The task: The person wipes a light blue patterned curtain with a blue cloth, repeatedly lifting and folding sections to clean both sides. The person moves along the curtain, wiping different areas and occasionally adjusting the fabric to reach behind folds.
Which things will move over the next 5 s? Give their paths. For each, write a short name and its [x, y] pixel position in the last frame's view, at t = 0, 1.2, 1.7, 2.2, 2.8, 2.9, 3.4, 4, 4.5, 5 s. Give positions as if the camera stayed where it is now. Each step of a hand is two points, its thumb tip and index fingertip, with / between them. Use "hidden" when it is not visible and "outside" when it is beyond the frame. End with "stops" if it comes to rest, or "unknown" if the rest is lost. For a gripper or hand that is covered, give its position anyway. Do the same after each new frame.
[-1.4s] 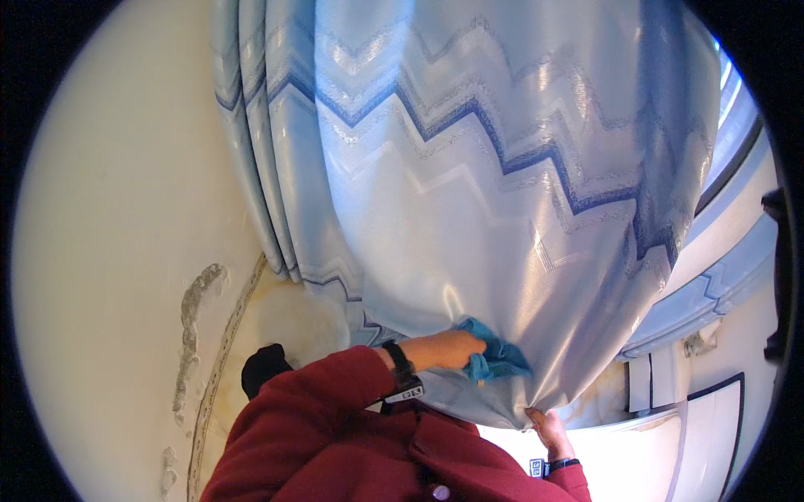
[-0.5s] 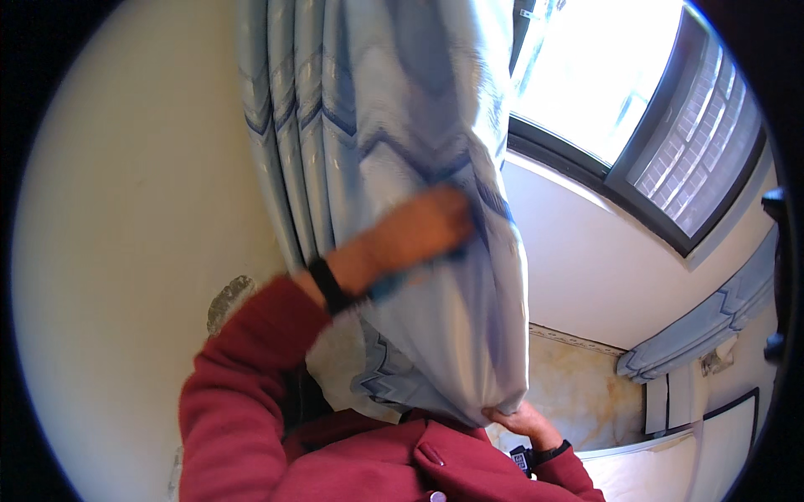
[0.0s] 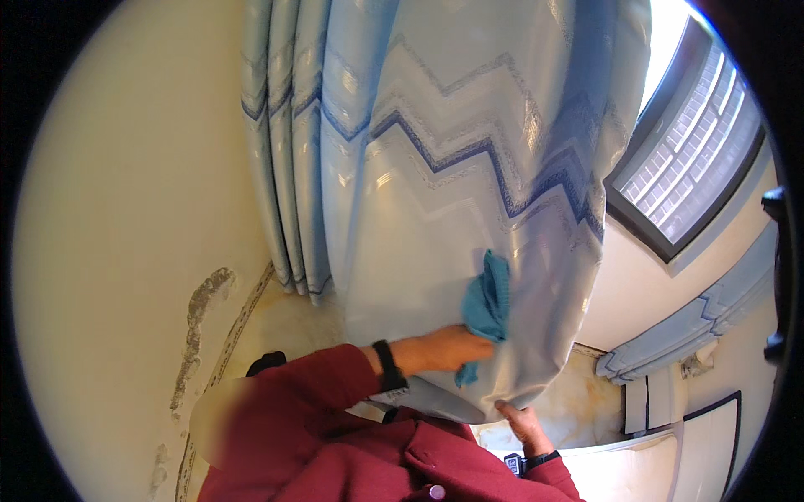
blue cleaning cloth: [486, 306] [360, 246] [317, 374] [405, 365] [409, 371] [421, 365] [404, 137] [340, 338] [368, 325] [377, 365]
light blue zigzag-patterned curtain: [459, 188] [477, 198] [382, 173] [395, 139] [396, 145] [383, 148] [405, 161] [366, 232] [353, 236] [344, 269]
left hand: [473, 368]/[487, 358] [357, 205]/[352, 200] [305, 327]/[300, 321] [433, 376]/[413, 335] [398, 351]/[382, 319] [380, 342]/[367, 326] [378, 383]/[366, 348] [366, 372]/[363, 357] [345, 345]/[330, 337] [314, 314]/[308, 304]
right hand: [495, 407]/[496, 397] [535, 385]/[534, 374] [437, 316]/[445, 281] [396, 374]/[411, 317] [412, 373]/[402, 340] [430, 346]/[425, 309] [399, 254]/[393, 270] [394, 355]/[384, 352] [387, 338]/[380, 323] [385, 356]/[388, 354]

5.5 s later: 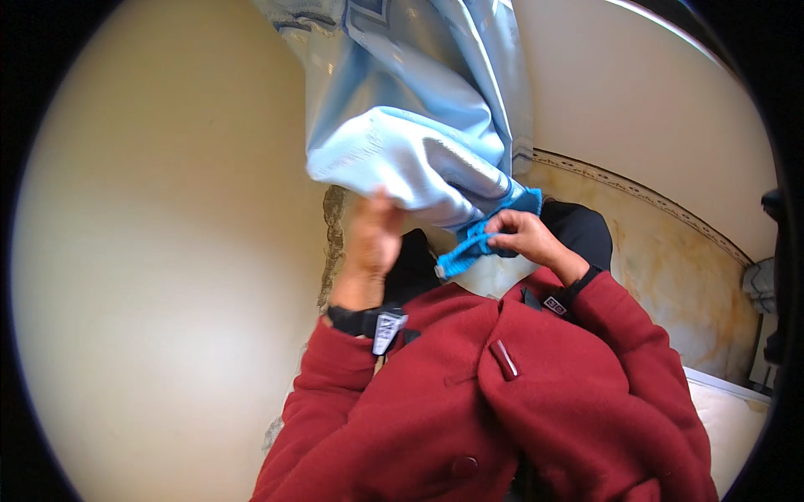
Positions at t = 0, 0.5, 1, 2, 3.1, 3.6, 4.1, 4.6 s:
blue cleaning cloth: [481, 238] [508, 188] [523, 222] [528, 230] [469, 158] [464, 166] [463, 266] [468, 287]
light blue zigzag-patterned curtain: [408, 107] [416, 97] [412, 101] [430, 76] [410, 28] [421, 41] [425, 91] [421, 115]
left hand: [376, 173]/[392, 156] [420, 191]/[438, 178] [335, 172]/[362, 153] [465, 228]/[466, 206] [376, 153]/[431, 144] [461, 230]/[466, 199] [474, 299]/[488, 287] [426, 226]/[425, 220]
right hand: [488, 242]/[488, 235] [516, 204]/[513, 164] [540, 228]/[532, 214] [527, 183]/[520, 174] [472, 211]/[451, 187] [456, 260]/[439, 246] [460, 261]/[454, 263] [471, 297]/[482, 290]

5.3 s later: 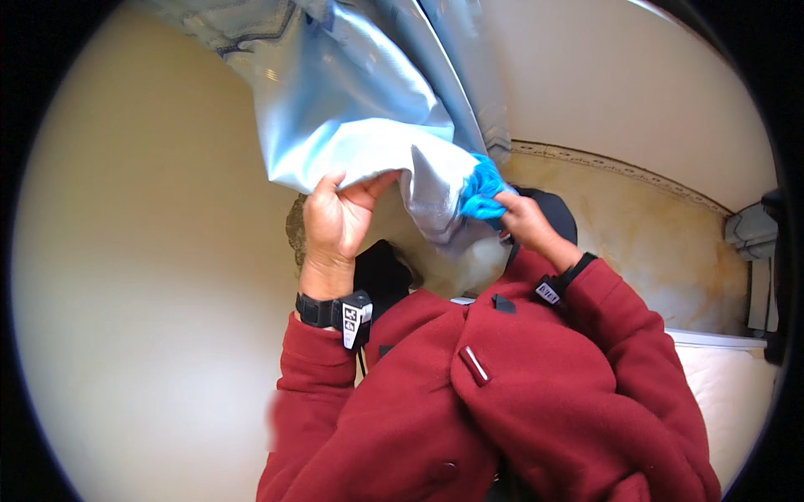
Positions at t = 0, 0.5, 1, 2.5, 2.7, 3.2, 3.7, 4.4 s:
blue cleaning cloth: [481, 191] [474, 173] [518, 224] [567, 249] [533, 244] [420, 117] [513, 241] [531, 248]
light blue zigzag-patterned curtain: [371, 107] [372, 47] [376, 108] [384, 114] [374, 72] [366, 10] [390, 22] [414, 10]
left hand: [342, 168]/[365, 143] [448, 109]/[467, 81] [437, 235]/[445, 233] [418, 261]/[412, 253] [446, 271]/[441, 259] [509, 306]/[509, 291] [542, 271]/[546, 260] [510, 261]/[501, 224]
right hand: [490, 215]/[481, 207] [498, 167]/[501, 153] [521, 240]/[514, 223] [576, 275]/[577, 265] [552, 264]/[545, 244] [442, 147]/[418, 142] [484, 229]/[514, 155] [539, 181]/[531, 173]

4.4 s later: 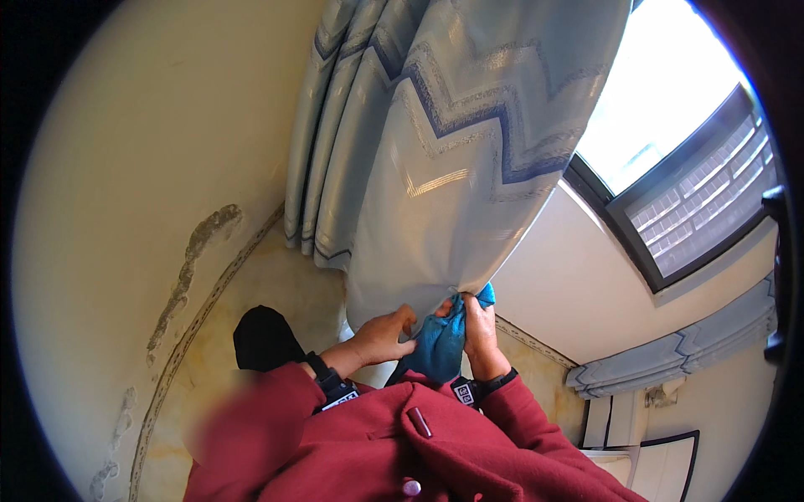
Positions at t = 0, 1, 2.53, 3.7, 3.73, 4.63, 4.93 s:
blue cleaning cloth: [442, 336] [467, 272] [608, 201] [636, 309] [634, 315] [599, 241] [505, 168]
light blue zigzag-patterned curtain: [440, 144] [422, 118] [537, 108] [545, 150] [549, 150] [527, 167] [541, 201]
left hand: [418, 346]/[412, 318] [464, 236]/[481, 223] [570, 211]/[585, 204] [612, 312]/[630, 287] [608, 305]/[625, 283] [570, 236]/[590, 226] [503, 152]/[511, 145]
right hand: [461, 292]/[456, 285] [472, 302]/[459, 270] [582, 300]/[575, 272] [634, 323]/[620, 293] [639, 329]/[625, 295] [646, 371]/[646, 344] [634, 387]/[661, 391]

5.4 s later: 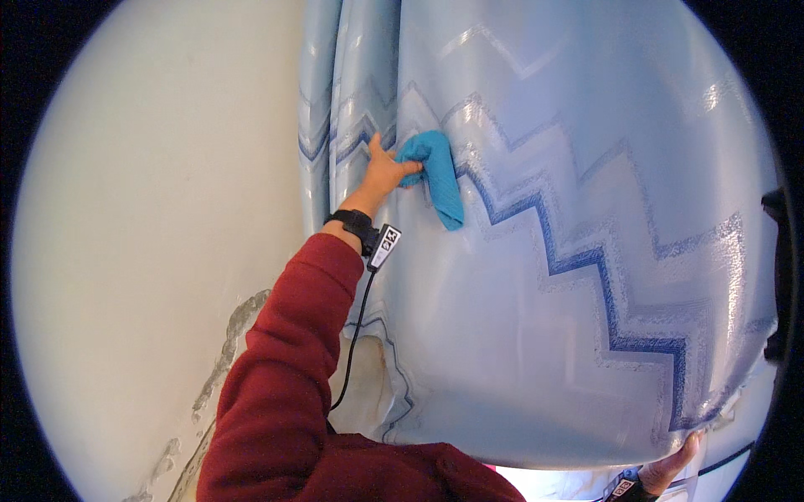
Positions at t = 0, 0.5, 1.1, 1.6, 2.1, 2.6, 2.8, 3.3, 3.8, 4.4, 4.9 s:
blue cleaning cloth: [435, 169] [441, 181] [309, 432] outside [492, 491] [394, 499] [552, 281] [466, 200] [408, 287] [407, 374] [443, 332]
light blue zigzag-patterned curtain: [540, 226] [552, 198] [502, 275] [583, 359] [496, 232] [465, 217] [459, 213] [391, 199] [389, 186] [378, 253] [341, 302]
left hand: [418, 167]/[376, 133] [429, 176]/[415, 154] [301, 436]/[281, 381] outside/[410, 491] outside/[336, 428] [337, 436]/[309, 369] [351, 448]/[324, 370] [220, 488]/[207, 379] [296, 418]/[253, 330] [338, 448]/[299, 382] [267, 426]/[264, 386]
right hand: [699, 436]/[695, 409] [712, 432]/[708, 411] [665, 310]/[675, 291] outside [559, 411]/[575, 314] [403, 463]/[409, 440] [553, 278]/[585, 221] [476, 188]/[468, 165] [413, 278]/[404, 248] [411, 370]/[391, 355] [446, 323]/[438, 308]

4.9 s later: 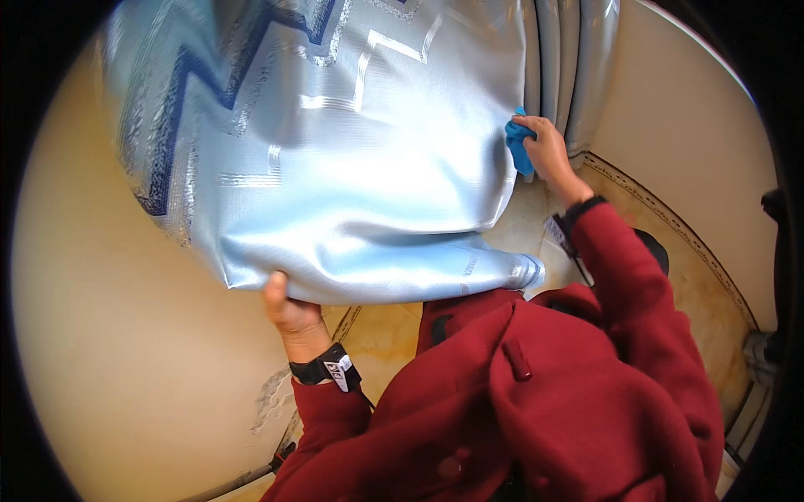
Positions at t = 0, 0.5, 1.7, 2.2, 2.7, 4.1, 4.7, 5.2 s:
blue cleaning cloth: [519, 144] [514, 232] [492, 255] [493, 230] hidden [402, 144] [461, 189] [436, 3]
light blue zigzag-patterned curtain: [364, 138] [402, 154] [430, 182] [450, 136] [446, 94] [454, 54] [414, 87] [376, 67]
left hand: [305, 274]/[311, 237] [266, 255]/[288, 225] [330, 260]/[343, 244] [420, 285]/[415, 265] [459, 321]/[459, 304] [422, 211]/[420, 183] [375, 240]/[366, 208] [366, 260]/[356, 220]
right hand: [520, 134]/[508, 117] [514, 227]/[501, 219] [501, 268]/[478, 256] [507, 243]/[488, 238] [513, 215]/[495, 206] [453, 195]/[419, 167] [480, 232]/[454, 214] [467, 63]/[444, 23]

